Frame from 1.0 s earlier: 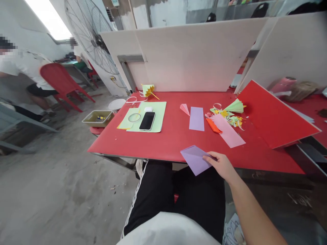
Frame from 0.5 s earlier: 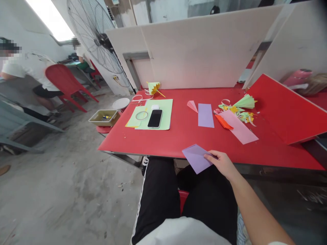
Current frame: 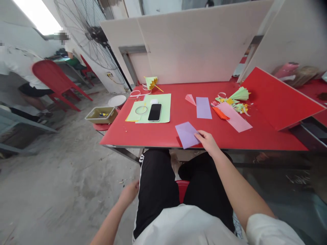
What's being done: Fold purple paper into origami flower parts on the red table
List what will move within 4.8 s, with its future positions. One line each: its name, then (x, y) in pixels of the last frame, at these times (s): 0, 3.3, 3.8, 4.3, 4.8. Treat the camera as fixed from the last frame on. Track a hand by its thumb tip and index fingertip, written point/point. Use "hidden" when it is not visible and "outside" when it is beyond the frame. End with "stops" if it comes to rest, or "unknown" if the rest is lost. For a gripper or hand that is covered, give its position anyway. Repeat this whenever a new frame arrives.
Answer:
left hand: (142, 178)/(142, 174) (186, 148)/(189, 138) (186, 148)/(189, 138) (187, 148)/(189, 138) (198, 140)/(196, 132)

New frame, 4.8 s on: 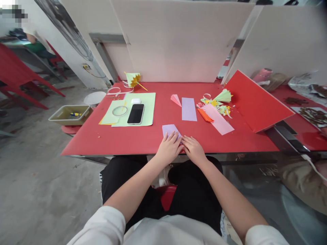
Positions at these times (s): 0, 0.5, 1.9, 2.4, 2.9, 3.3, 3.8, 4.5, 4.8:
left hand: (182, 146)/(181, 137) (180, 136)/(177, 126) (181, 128)/(178, 120) (182, 144)/(184, 140) (182, 134)/(180, 126) (183, 136)/(179, 126) (184, 139)/(179, 125) (189, 162)/(188, 144) (185, 159)/(188, 143)
right hand: (184, 145)/(179, 139) (184, 152)/(182, 143) (189, 150)/(180, 146) (188, 149)/(181, 145) (189, 149)/(181, 145) (188, 144)/(182, 140) (185, 130)/(180, 130) (182, 132)/(179, 127) (185, 138)/(181, 133)

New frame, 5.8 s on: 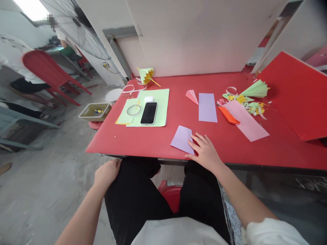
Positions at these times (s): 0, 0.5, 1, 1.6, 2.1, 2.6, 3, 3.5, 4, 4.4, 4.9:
left hand: (121, 161)/(118, 167) (184, 159)/(184, 147) (181, 141)/(181, 134) (185, 150)/(189, 144) (191, 158)/(189, 145) (191, 158)/(189, 143) (188, 160)/(185, 145) (179, 159)/(178, 145) (193, 159)/(189, 144) stops
right hand: (186, 155)/(187, 142) (193, 146)/(188, 146) (193, 140)/(193, 142) (192, 140)/(192, 141) (193, 139)/(195, 141) stops

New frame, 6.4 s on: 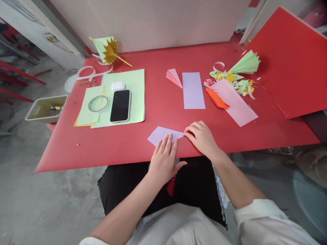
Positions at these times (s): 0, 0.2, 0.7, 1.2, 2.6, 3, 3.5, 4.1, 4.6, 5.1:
right hand: (184, 132)/(185, 134) (188, 130)/(189, 132) (187, 140)/(179, 136) (191, 143)/(183, 136) (191, 142)/(183, 136) (188, 144)/(179, 138) (187, 143)/(178, 139) (187, 144)/(179, 140) (188, 143)/(179, 140) (177, 135)/(178, 136)

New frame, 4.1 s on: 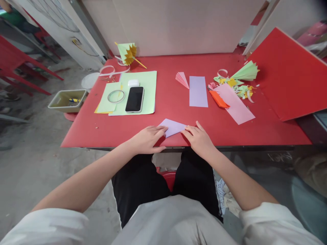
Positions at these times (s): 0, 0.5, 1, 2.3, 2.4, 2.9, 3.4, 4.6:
left hand: (165, 148)/(166, 136) (174, 151)/(175, 133) (177, 151)/(175, 133) (177, 153)/(176, 133) (178, 152)/(176, 132) (166, 150)/(163, 133) (180, 152)/(177, 132) (166, 153)/(163, 135)
right hand: (190, 134)/(182, 131) (190, 134)/(183, 131) (181, 127)/(182, 128) (177, 127)/(179, 129) stops

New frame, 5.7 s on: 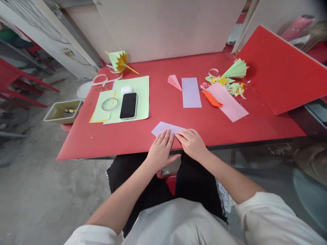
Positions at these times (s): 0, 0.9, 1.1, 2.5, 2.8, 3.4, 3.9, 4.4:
left hand: (180, 154)/(174, 134) (178, 154)/(174, 133) (178, 154)/(174, 134) (184, 153)/(177, 132) (183, 152)/(177, 132) (179, 161)/(176, 143) (187, 149)/(175, 132) (187, 151)/(177, 132)
right hand: (181, 139)/(175, 135) (181, 141)/(175, 131) (180, 141)/(175, 131) (185, 128)/(179, 128) (188, 136)/(179, 133) (188, 135)/(177, 132) (186, 137)/(177, 133) (195, 130)/(187, 124)

